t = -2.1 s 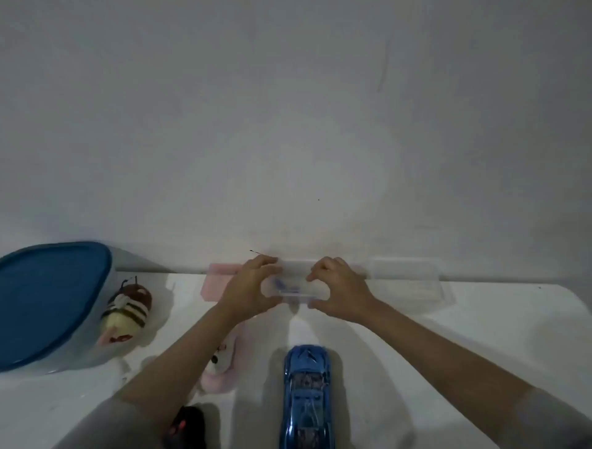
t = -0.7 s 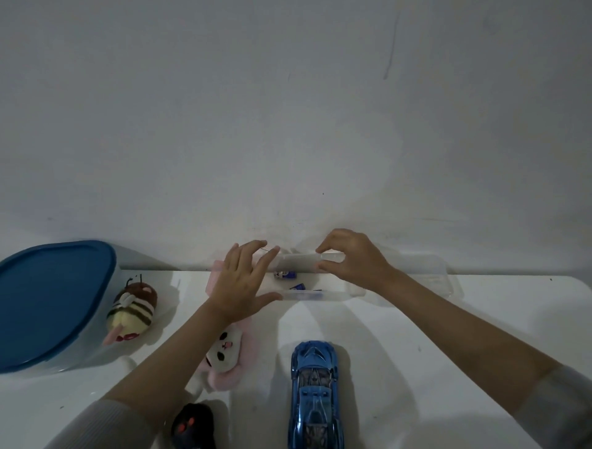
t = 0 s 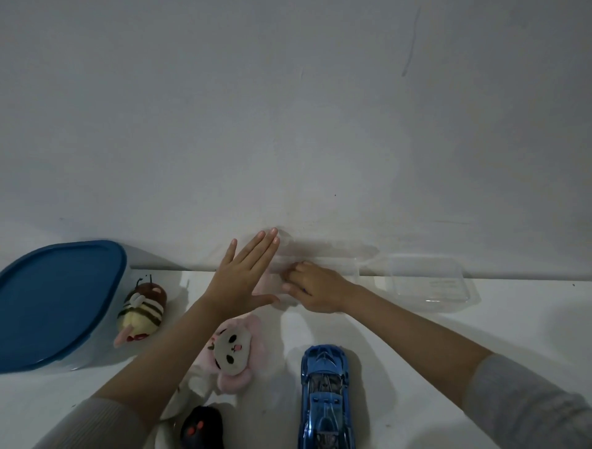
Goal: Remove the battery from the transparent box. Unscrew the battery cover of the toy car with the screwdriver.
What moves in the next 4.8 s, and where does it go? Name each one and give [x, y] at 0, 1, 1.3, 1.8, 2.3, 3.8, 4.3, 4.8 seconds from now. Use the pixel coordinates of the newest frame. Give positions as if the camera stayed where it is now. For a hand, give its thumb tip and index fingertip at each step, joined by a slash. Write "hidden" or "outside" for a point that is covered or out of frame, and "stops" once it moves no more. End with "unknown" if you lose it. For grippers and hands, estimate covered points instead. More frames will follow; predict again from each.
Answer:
pink plastic box: hidden hidden hidden hidden hidden [234, 282] [220, 278] [218, 278]
bunch of blue and white batteries: hidden [325, 287] [353, 324] [352, 333] [361, 316] stops
left hand: [283, 299]/[274, 236] [284, 299]/[273, 242] [283, 299]/[274, 244] [284, 297]/[274, 246] [283, 297]/[274, 248] [226, 301]/[233, 274] [217, 295]/[225, 278] [219, 297]/[225, 270]
right hand: [285, 284]/[285, 281] [305, 275]/[325, 287] [333, 318]/[357, 319] [328, 330]/[348, 329] [345, 259]/[343, 247] [259, 286]/[255, 279] [237, 297]/[236, 299] [227, 283]/[236, 289]

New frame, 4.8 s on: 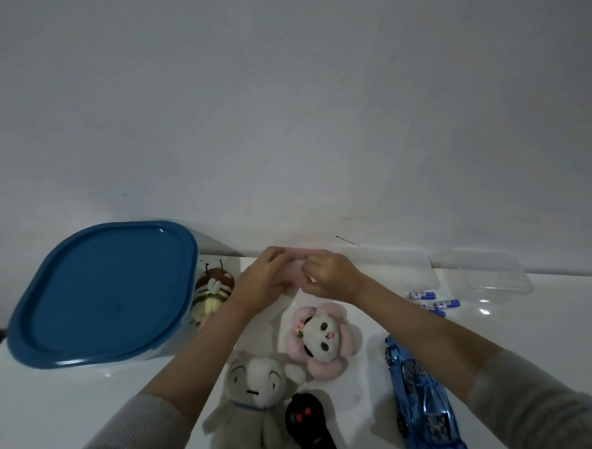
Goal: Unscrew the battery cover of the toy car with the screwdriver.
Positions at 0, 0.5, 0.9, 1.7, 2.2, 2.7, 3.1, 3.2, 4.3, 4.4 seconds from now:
pink plastic box: [294, 266] [306, 266] [303, 263] [302, 260] [305, 262] [307, 273] stops
blue toy car: [423, 398] [423, 398] [423, 398] [423, 398] [423, 398] [423, 398] [423, 398] [423, 398] [488, 353] [489, 344]
small black screwdriver: hidden [316, 261] hidden hidden [310, 264] [392, 276] [465, 313] [481, 321] [522, 343] [530, 338]
left hand: [287, 285]/[291, 258] [301, 289]/[285, 235] [294, 294]/[283, 226] [295, 290]/[284, 225] [291, 290]/[284, 224] [304, 281]/[285, 230] [423, 349]/[385, 294] [458, 380]/[413, 318] [529, 378]/[522, 324] [516, 373]/[516, 321]
right hand: [306, 271]/[313, 277] [315, 237]/[323, 241] [323, 264]/[307, 263] [315, 260]/[309, 258] [314, 266]/[313, 267] [397, 284]/[391, 276] [472, 315]/[464, 319] [487, 326]/[482, 333] [526, 349]/[524, 371] [536, 344]/[530, 363]

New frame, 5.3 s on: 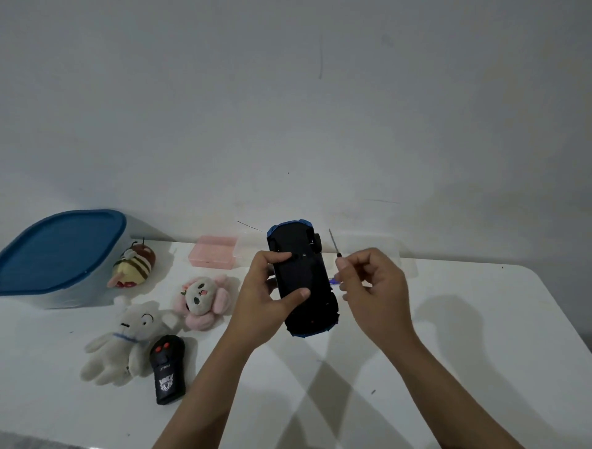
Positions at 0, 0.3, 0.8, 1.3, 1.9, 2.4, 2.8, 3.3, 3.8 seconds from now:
blue toy car: [302, 279] [315, 275] [316, 271] [316, 270] [318, 272] [317, 274] [312, 276] [300, 275] [295, 300]
small black screwdriver: [338, 252] [343, 251] [344, 245] [343, 245] [336, 231] [333, 233] [329, 234] [322, 246] [329, 276]
black battery cover: [302, 275] [313, 269] [314, 262] [313, 262] [314, 264] [314, 266] [308, 269] [295, 267] [292, 291]
left hand: [310, 293]/[292, 259] [317, 288]/[299, 254] [324, 281]/[305, 247] [325, 281]/[308, 247] [325, 280]/[306, 248] [324, 282]/[306, 251] [317, 282]/[298, 250] [304, 278]/[284, 249] [297, 304]/[281, 274]
right hand: [340, 258]/[342, 268] [351, 251]/[349, 250] [355, 240]/[346, 238] [351, 241]/[342, 240] [338, 227]/[351, 205] [338, 230]/[347, 216] [336, 230]/[343, 216] [333, 245]/[339, 242] [336, 286]/[331, 283]

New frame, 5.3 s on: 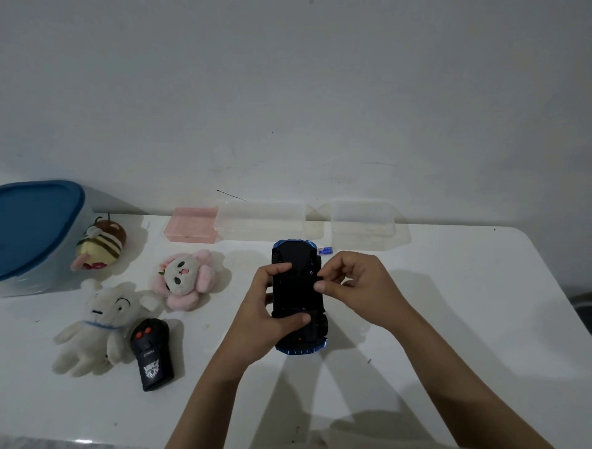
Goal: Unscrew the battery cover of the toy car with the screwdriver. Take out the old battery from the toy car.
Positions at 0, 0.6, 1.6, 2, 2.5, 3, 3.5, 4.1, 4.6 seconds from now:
blue toy car: [299, 296] [272, 296] [306, 283] [302, 273] [298, 267] [284, 256] [284, 254] [286, 258] [287, 258]
black battery cover: [300, 291] [388, 308] [395, 303] stops
blue and white battery: hidden [270, 282] [304, 272] [301, 263] [297, 259] hidden hidden hidden hidden
blue and white battery: hidden [272, 302] [309, 291] [307, 282] [305, 277] [293, 266] [295, 264] [343, 270] [322, 260]
blue and white battery: hidden [271, 292] [307, 281] [303, 272] [300, 269] [288, 258] [288, 256] [289, 260] [295, 260]
left hand: [309, 319]/[293, 268] [285, 318]/[264, 264] [326, 332]/[299, 254] [322, 319]/[294, 246] [322, 312]/[291, 244] [314, 300]/[273, 235] [312, 300]/[273, 233] [315, 301]/[273, 236] [319, 305]/[283, 237]
right hand: [315, 286]/[320, 279] [399, 300]/[401, 297] [320, 276]/[315, 267] [318, 262]/[312, 259] [303, 247]/[316, 251] [328, 263]/[307, 262] [307, 248]/[310, 261] [323, 239]/[322, 254] [290, 262]/[301, 255]

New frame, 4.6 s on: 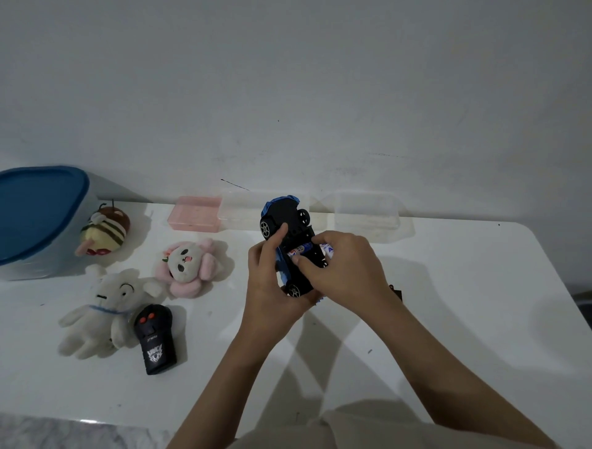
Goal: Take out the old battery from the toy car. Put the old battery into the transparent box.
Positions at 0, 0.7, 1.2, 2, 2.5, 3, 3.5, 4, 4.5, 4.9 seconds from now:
blue toy car: [291, 248] [288, 241] [289, 249] [281, 306] stops
blue and white battery: [300, 250] [296, 245] [292, 253] [365, 285] [412, 255] hidden hidden hidden [439, 178] [379, 203]
left hand: [322, 295]/[288, 226] [314, 285]/[283, 223] [317, 291]/[283, 224] [282, 343]/[277, 279] [316, 268]/[298, 224] [355, 236]/[360, 202] [360, 234]/[355, 212] [357, 237]/[355, 208] [360, 243]/[350, 175] [369, 239]/[343, 172]
right hand: [295, 252]/[305, 245] [292, 250]/[303, 251] [298, 252]/[287, 242] [376, 240]/[369, 271] [377, 243]/[382, 233] [382, 230]/[382, 212] [381, 232]/[381, 215] [384, 230]/[385, 213] [393, 178]/[424, 171] [352, 213]/[370, 211]

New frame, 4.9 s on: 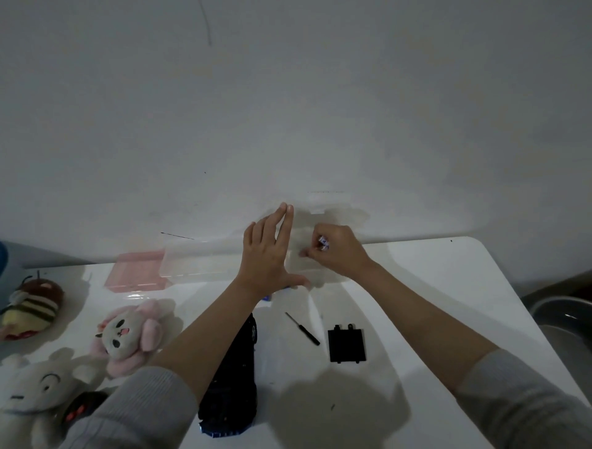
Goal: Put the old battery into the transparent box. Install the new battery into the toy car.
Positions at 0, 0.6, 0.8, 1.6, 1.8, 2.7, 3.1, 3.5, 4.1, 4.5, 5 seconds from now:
blue toy car: [231, 377] [231, 377] [231, 377] [231, 377] [231, 377] [230, 371] [231, 367] [220, 363] [230, 350] [232, 339] [229, 333]
bunch of blue and white batteries: [267, 297] [267, 297] [267, 297] [267, 297] [267, 297] [251, 291] [246, 291] [243, 286] [241, 322] [239, 319] [245, 316]
blue and white battery: [324, 243] [316, 274] stops
left hand: [320, 281]/[287, 212] [316, 272]/[287, 211] [312, 270]/[290, 217] [293, 282]/[298, 256] [294, 279]/[299, 254] [241, 371]/[218, 317] [244, 365]/[217, 317] [230, 363]/[198, 315] [245, 385]/[216, 317] [247, 372]/[213, 307] [249, 361]/[212, 302]
right hand: [302, 252]/[319, 248] [327, 235]/[333, 238] [352, 223]/[354, 212] [320, 269]/[321, 252] [320, 269]/[321, 253] [253, 294]/[259, 279] [248, 296]/[254, 283] [245, 288]/[253, 284] [237, 308]/[246, 311] [233, 307]/[237, 307] [229, 294]/[260, 302]

